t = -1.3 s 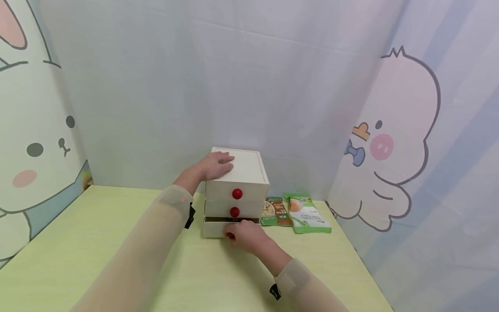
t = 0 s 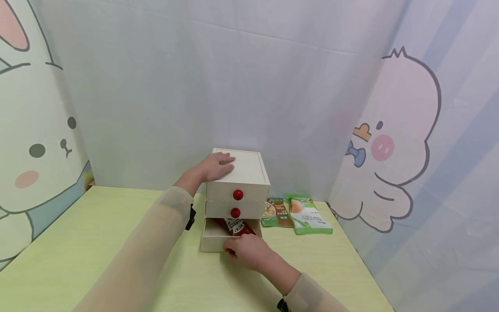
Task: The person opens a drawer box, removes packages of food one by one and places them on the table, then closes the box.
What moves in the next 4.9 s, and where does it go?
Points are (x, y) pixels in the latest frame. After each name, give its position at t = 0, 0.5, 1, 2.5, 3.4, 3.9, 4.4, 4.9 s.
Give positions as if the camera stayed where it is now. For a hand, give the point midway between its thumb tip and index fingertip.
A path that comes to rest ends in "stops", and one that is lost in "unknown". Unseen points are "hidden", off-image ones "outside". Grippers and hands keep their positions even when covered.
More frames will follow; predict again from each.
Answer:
white bottom drawer with red knob: (230, 237) (230, 239) (231, 240) (231, 248) (232, 250) stops
right hand: (229, 259) (229, 263) (227, 267) (225, 284) (225, 292) (226, 295) (225, 300) (223, 303)

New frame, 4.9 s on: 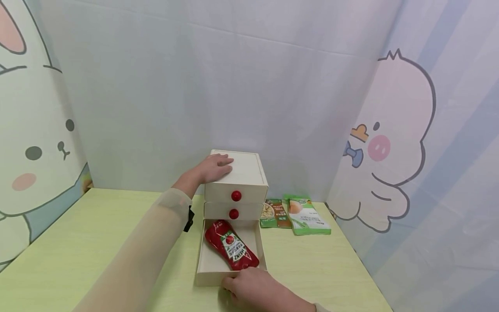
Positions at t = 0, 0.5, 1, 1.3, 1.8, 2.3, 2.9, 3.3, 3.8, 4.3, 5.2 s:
right hand: (223, 305) (223, 308) (224, 307) (225, 292) (226, 254) (222, 250) (222, 252) (221, 251) (223, 247) stops

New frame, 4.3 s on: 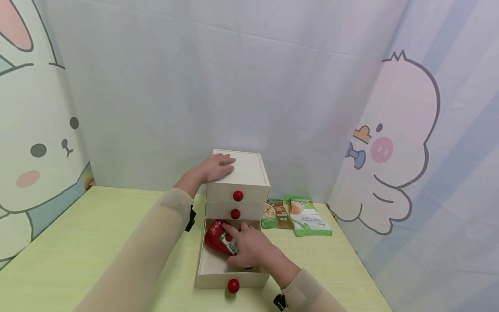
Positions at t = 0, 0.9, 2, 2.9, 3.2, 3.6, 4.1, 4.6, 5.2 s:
red Heinz ketchup pouch: (227, 242) (229, 241) (256, 242) (292, 236) (293, 239) (292, 240) (293, 245) (294, 247) (296, 250)
right hand: (224, 246) (226, 247) (256, 246) (292, 241) (294, 243) (294, 245) (292, 249) (291, 247) (279, 241)

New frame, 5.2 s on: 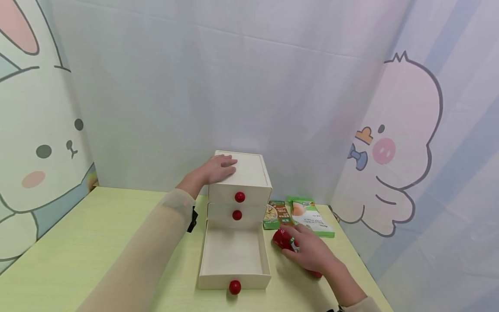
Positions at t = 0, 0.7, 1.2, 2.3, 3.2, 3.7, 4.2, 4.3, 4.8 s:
right hand: (281, 243) (255, 256) (242, 278) (232, 303) (227, 303) (227, 302) (227, 301) (226, 301) (227, 291)

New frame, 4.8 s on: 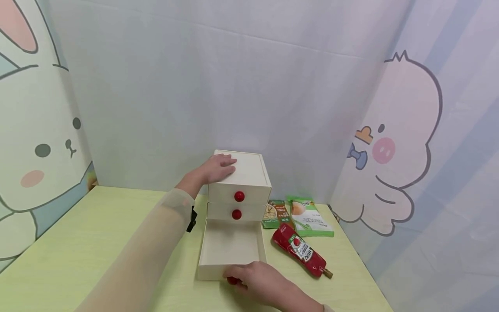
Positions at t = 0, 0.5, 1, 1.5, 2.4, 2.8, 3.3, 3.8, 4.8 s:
white bottom drawer with red knob: (232, 251) (232, 249) (232, 247) (232, 244) (232, 241) (232, 240) (232, 238) stops
right hand: (227, 290) (228, 286) (228, 278) (228, 271) (228, 265) (227, 262) (228, 260) (228, 259) (228, 253)

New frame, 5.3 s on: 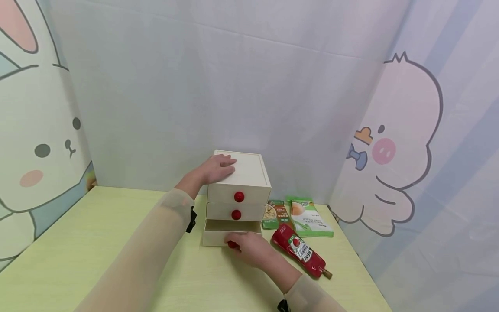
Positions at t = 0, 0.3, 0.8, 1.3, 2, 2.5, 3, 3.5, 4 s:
right hand: (227, 251) (227, 250) (227, 248) (227, 246) (228, 241) stops

